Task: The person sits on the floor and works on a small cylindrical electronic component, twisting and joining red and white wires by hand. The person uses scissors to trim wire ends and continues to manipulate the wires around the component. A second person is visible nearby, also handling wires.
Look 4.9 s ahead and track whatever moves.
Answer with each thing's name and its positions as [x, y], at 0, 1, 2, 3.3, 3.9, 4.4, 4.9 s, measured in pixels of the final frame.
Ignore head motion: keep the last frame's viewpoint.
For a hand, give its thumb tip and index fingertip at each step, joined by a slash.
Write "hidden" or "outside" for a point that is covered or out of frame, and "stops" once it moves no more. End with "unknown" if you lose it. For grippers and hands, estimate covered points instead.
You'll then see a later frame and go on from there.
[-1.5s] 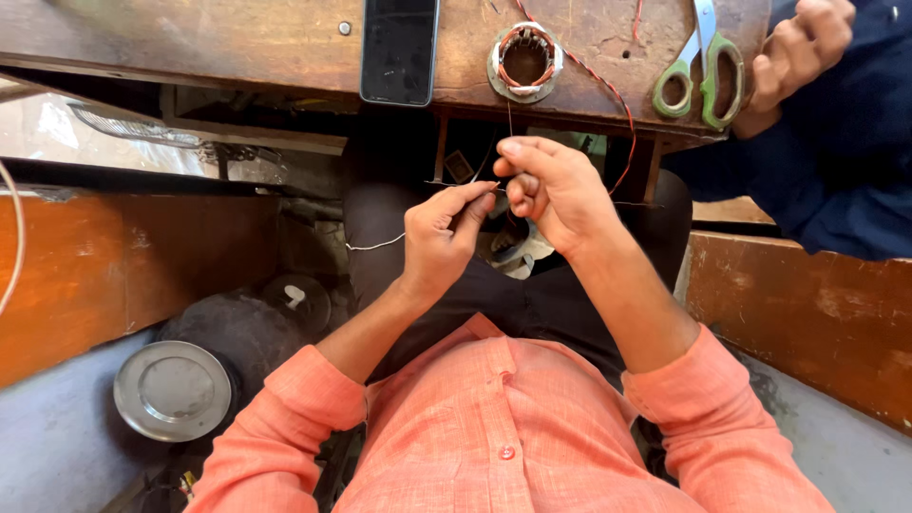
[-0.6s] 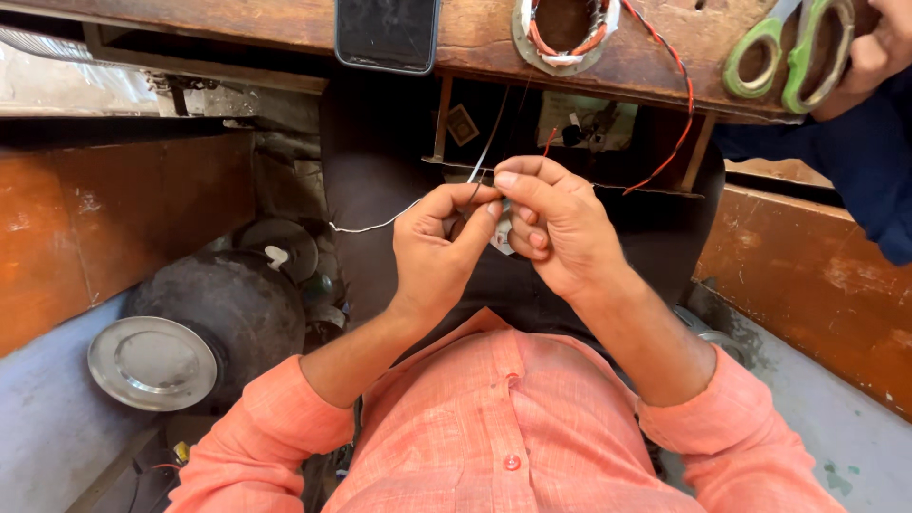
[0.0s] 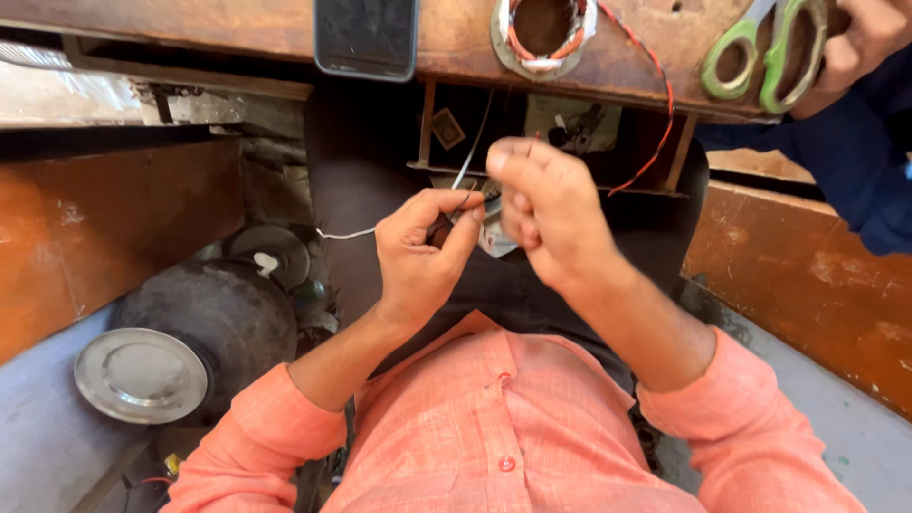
short thin black wire: [455, 214] [452, 224] [464, 233] [469, 224] [493, 199] [510, 201] [509, 185]
left hand: [478, 210]/[477, 198] [469, 227]/[474, 227] [475, 235]/[483, 236] [490, 237]/[491, 232] [515, 212]/[524, 207] [509, 217]/[513, 205] [495, 202]/[501, 189]
right hand: [501, 160]/[495, 163] [499, 177]/[490, 170] [564, 200]/[503, 205] [529, 156]/[517, 150] [524, 235]/[515, 237] [555, 211]/[536, 206] [549, 181]/[543, 168]

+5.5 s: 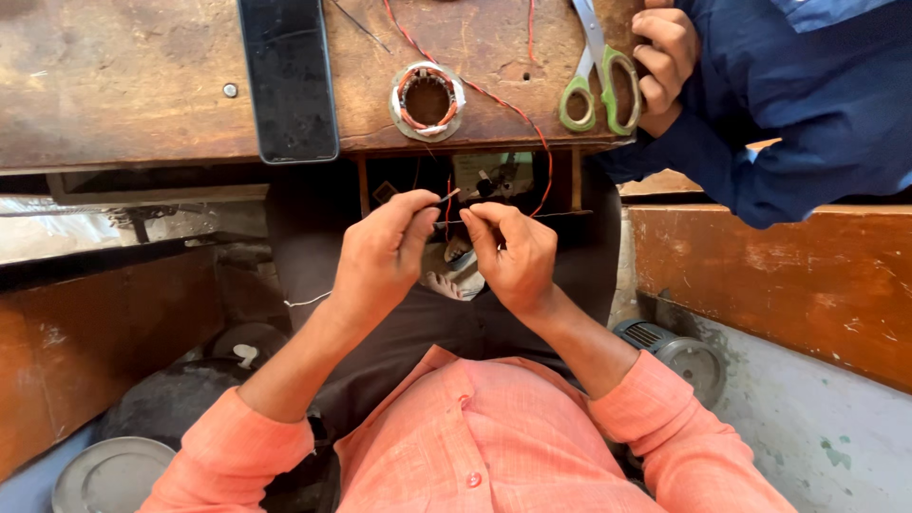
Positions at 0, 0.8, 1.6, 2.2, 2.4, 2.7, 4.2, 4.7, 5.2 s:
short thin black wire: [425, 208] [432, 210] [445, 206] [445, 207] [446, 189] [449, 199] [444, 201] [426, 201] [406, 202]
left hand: [433, 214]/[432, 198] [440, 215]/[442, 190] [437, 208]/[450, 195] [439, 211]/[449, 198] [442, 199]/[450, 190] [451, 192]/[451, 183] [445, 197]/[445, 184] [433, 205]/[427, 196] [415, 208]/[409, 198]
right hand: [464, 213]/[477, 209] [458, 224]/[467, 220] [464, 229]/[470, 219] [466, 228]/[472, 221] [474, 207]/[481, 199] [452, 218]/[456, 205] [447, 214]/[454, 201] [457, 230]/[459, 210] [428, 208]/[422, 188]

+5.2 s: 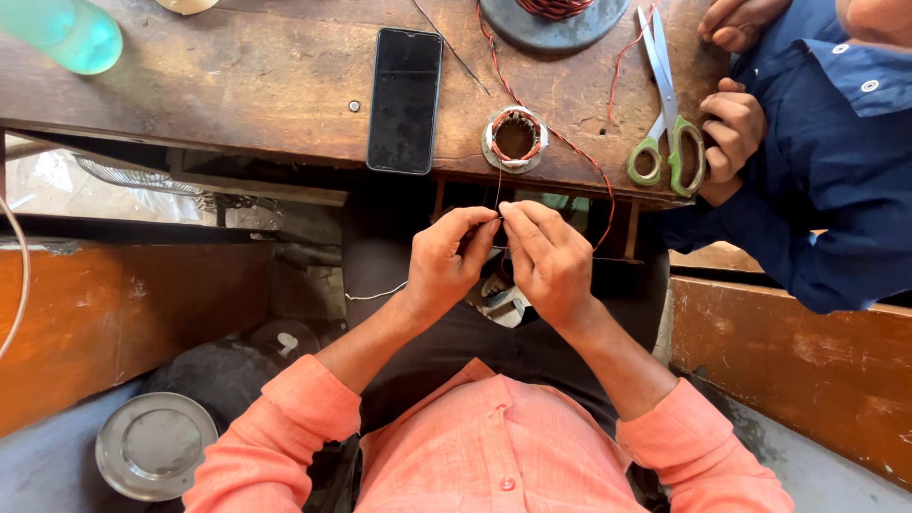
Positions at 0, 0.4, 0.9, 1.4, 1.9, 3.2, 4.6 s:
short thin black wire: [490, 217] [480, 228] [497, 231] [483, 232] [510, 225] [520, 220] [507, 229]
left hand: [495, 224]/[492, 215] [482, 233]/[477, 221] [478, 261]/[483, 249] [478, 239]/[480, 239] [507, 233]/[514, 218] [507, 231]/[520, 219] [503, 243]/[508, 230]
right hand: [508, 224]/[508, 205] [502, 224]/[502, 213] [503, 238]/[506, 230] [503, 248]/[499, 218] [516, 249]/[515, 240] [525, 243]/[526, 232] [534, 242]/[536, 241]

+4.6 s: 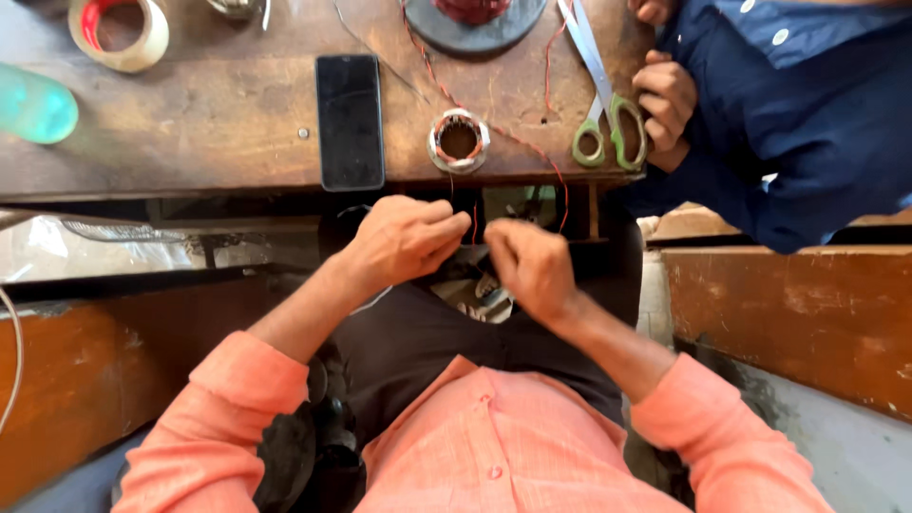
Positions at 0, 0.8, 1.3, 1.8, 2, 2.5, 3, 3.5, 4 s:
short thin black wire: [462, 225] [432, 231] [442, 230] [442, 228] [442, 228] [413, 247] [390, 219] [378, 222] [370, 216]
left hand: [461, 240]/[462, 226] [445, 238]/[434, 223] [439, 241]/[440, 227] [436, 236]/[438, 225] [436, 236]/[437, 225] [381, 284]/[388, 258] [353, 200]/[349, 209] [337, 211]/[342, 198] [331, 210]/[340, 203]
right hand: [493, 234]/[494, 233] [616, 367]/[643, 347] [458, 234]/[463, 218] [456, 221]/[455, 239] [452, 241]/[462, 220] [455, 238]/[454, 233] [452, 229]/[448, 234] [446, 230]/[451, 202] [446, 222]/[444, 221]

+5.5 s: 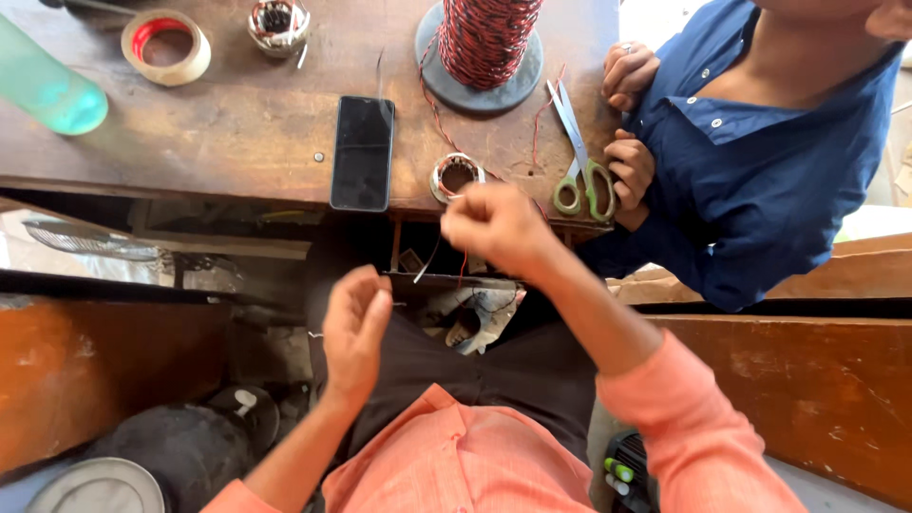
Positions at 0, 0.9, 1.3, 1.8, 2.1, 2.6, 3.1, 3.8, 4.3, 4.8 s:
short thin black wire: hidden outside [486, 338] [498, 304] [497, 309] [463, 260] [435, 222] [400, 205] [441, 235] [453, 240]
left hand: [380, 299]/[374, 277] outside [512, 444]/[509, 446] [511, 411]/[521, 406] [532, 361]/[501, 390] [359, 326]/[357, 320] [434, 212]/[433, 209] [398, 214]/[403, 213] [438, 241]/[438, 232] [451, 245]/[450, 236]
right hand: [448, 226]/[454, 229] [460, 293]/[462, 296] [481, 270]/[487, 275] [481, 267]/[486, 271] [490, 272]/[498, 269] [454, 282]/[457, 277] [443, 237]/[445, 233] [423, 197]/[439, 207] [474, 256]/[470, 255] [466, 258]/[472, 252]

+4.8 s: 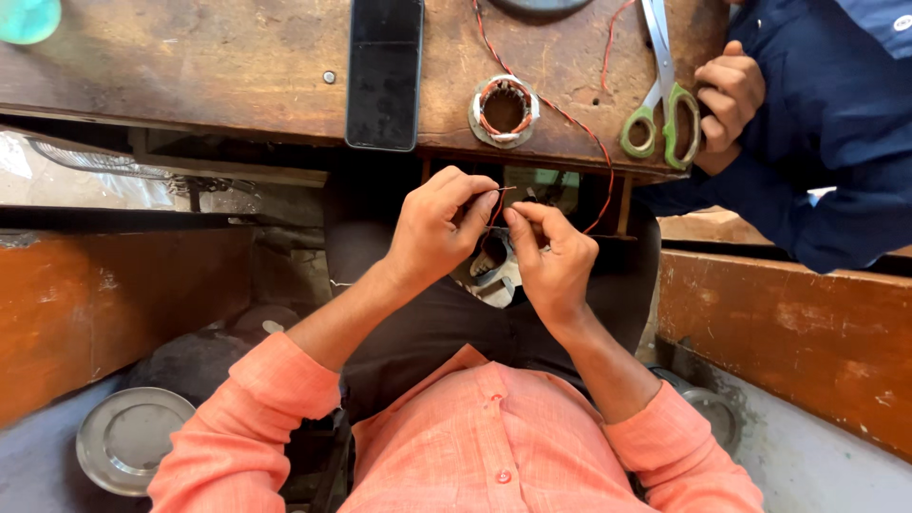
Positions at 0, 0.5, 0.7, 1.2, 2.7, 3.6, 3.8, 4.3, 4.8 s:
short thin black wire: [494, 191] [478, 222] [469, 216] [467, 205] [475, 205] [474, 209] [471, 214] [470, 211] [475, 217]
left hand: [492, 197]/[492, 186] [475, 223]/[473, 213] [469, 224]/[469, 211] [457, 212]/[457, 205] [469, 211]/[471, 205] [495, 211]/[502, 192] [499, 213]/[502, 193] [496, 216]/[505, 193] [495, 222]/[503, 202]
right hand: [510, 212]/[518, 204] [496, 217]/[487, 211] [486, 211]/[481, 207] [475, 178]/[469, 175] [516, 205]/[532, 175] [506, 219]/[513, 203] [505, 217]/[527, 186] [520, 206]/[510, 216] [515, 216]/[529, 202]

